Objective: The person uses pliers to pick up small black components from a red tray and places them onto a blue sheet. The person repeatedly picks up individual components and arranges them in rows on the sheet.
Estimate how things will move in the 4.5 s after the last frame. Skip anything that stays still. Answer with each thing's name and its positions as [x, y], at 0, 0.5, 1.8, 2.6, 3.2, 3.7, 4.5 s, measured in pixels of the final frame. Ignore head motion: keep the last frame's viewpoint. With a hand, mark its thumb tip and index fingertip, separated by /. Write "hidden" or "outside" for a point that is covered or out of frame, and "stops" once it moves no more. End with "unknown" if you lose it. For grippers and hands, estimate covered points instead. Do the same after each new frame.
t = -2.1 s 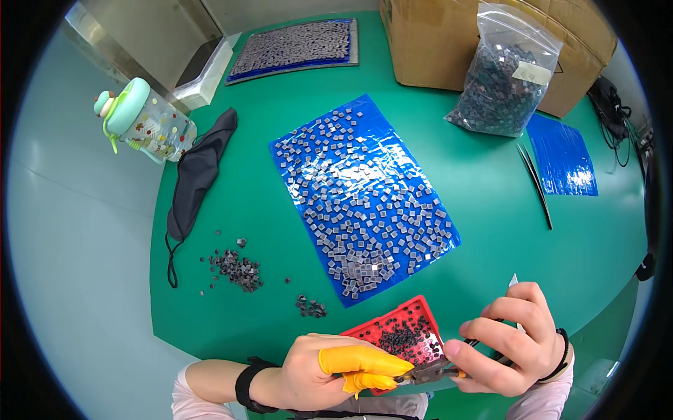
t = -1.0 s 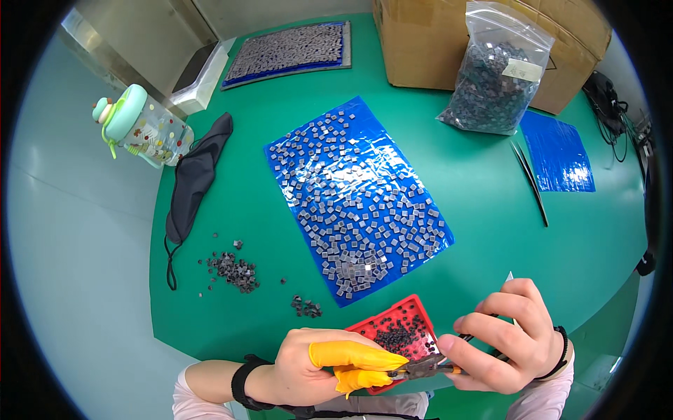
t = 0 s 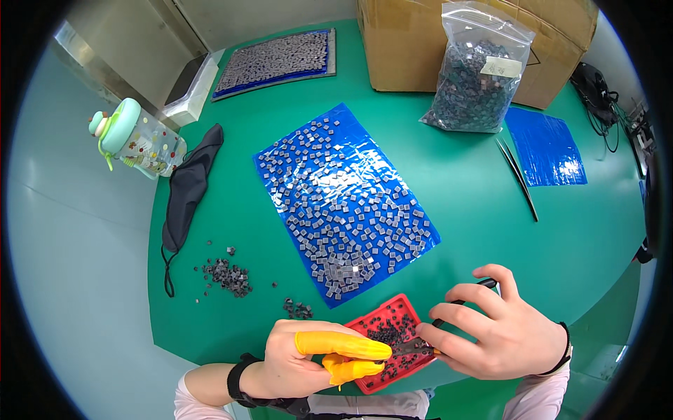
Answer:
black and orange cutting pliers: [426, 344] [428, 337] [460, 268] stops
small black component: [379, 362] [386, 359] [385, 367] [402, 367] [401, 366] [399, 367] [398, 371]
left hand: [373, 370]/[369, 348] [375, 366]/[378, 347] [378, 377]/[379, 357] [390, 374]/[401, 352] [389, 372]/[396, 351] stops
right hand: [446, 344]/[429, 333] [449, 341]/[432, 326] [480, 297]/[470, 259] [413, 367]/[407, 347] [413, 362]/[404, 348] [414, 358]/[401, 347] [412, 370]/[406, 363]

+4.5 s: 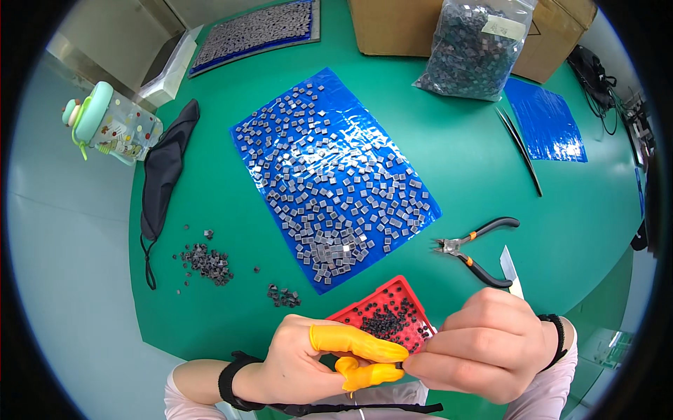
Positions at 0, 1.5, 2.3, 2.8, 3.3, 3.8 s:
left hand: [387, 370]/[397, 346] [272, 305]/[283, 279] [280, 296]/[288, 272] [266, 287]/[276, 263] [272, 292]/[285, 265] [282, 304]/[285, 285]
right hand: [416, 365]/[410, 357] [421, 336]/[429, 328] [440, 335]/[439, 322] [474, 290]/[479, 260] [501, 280]/[508, 223] [495, 286]/[492, 230]

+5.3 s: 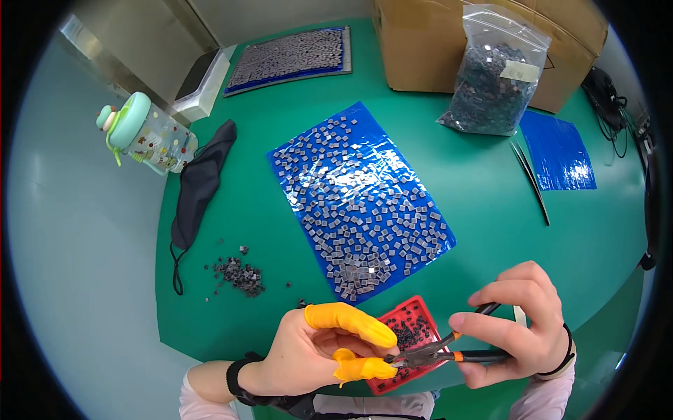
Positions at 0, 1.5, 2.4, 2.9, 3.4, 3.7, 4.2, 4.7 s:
black and orange cutting pliers: [442, 352] [444, 361] [424, 378] [423, 378] [432, 372] [443, 368] [444, 359] [444, 357]
small black component: [390, 358] [396, 392] hidden hidden hidden [385, 355] [391, 366] [395, 361]
left hand: [386, 380]/[375, 338] [382, 392]/[393, 381] [408, 400]/[419, 377] [400, 388]/[415, 365] [400, 390]/[416, 360] [385, 366]/[385, 349] [384, 373]/[387, 355] [391, 371]/[391, 347]
right hand: [455, 362]/[457, 325] [454, 363]/[465, 332] [424, 395]/[425, 347] [424, 393]/[424, 346] [426, 385]/[434, 341] [434, 374]/[451, 336] [443, 359]/[463, 329] [450, 354]/[464, 329]

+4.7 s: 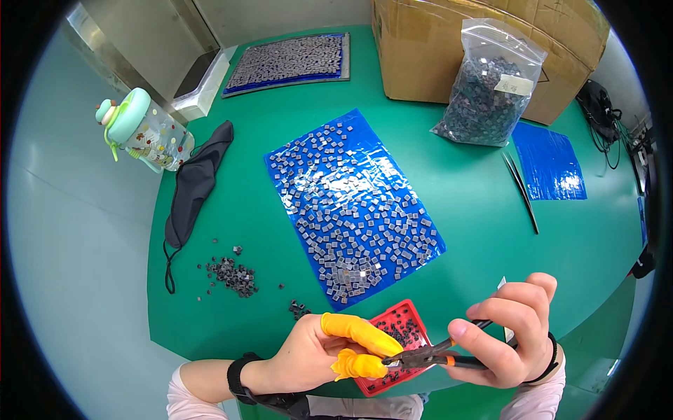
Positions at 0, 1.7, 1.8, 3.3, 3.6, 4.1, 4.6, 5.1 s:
black and orange cutting pliers: [435, 356] [437, 359] [436, 358] [421, 361] [419, 357] [420, 344] [421, 343] [429, 329]
left hand: [383, 371]/[382, 348] [371, 371]/[386, 350] [371, 367]/[387, 349] [309, 322]/[322, 305] [289, 322]/[304, 304] [256, 310]/[273, 295] [268, 314]/[279, 302] [271, 349]/[274, 337]
right hand: [440, 356]/[454, 330] [439, 358]/[453, 332] [439, 358]/[454, 332] [432, 354]/[425, 344] [437, 349]/[430, 338] [443, 342]/[434, 325] [442, 342]/[433, 324] [449, 341]/[451, 307]

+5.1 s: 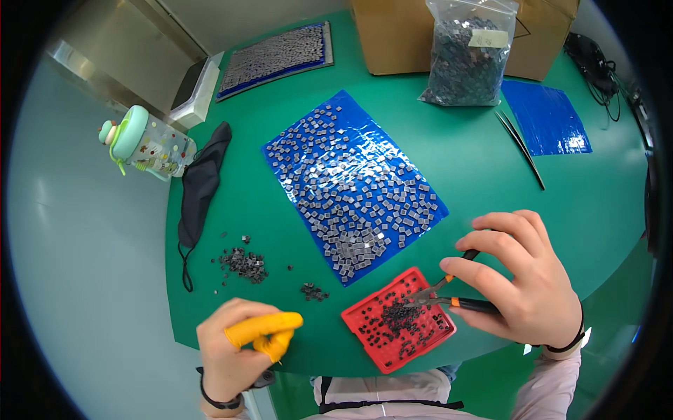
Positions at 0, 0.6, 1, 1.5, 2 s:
black and orange cutting pliers: [437, 296] [426, 355] [402, 367] [401, 372] [399, 373]
small black component: hidden hidden [370, 365] [363, 371] [358, 373]
left hand: [284, 332]/[284, 319] [364, 371]/[363, 352] [362, 374]/[360, 355] [360, 376]/[355, 354] [352, 377]/[347, 353]
right hand: [460, 308]/[455, 269] [421, 365]/[436, 329] [399, 374]/[409, 342] [399, 378]/[406, 351] [397, 378]/[404, 355]

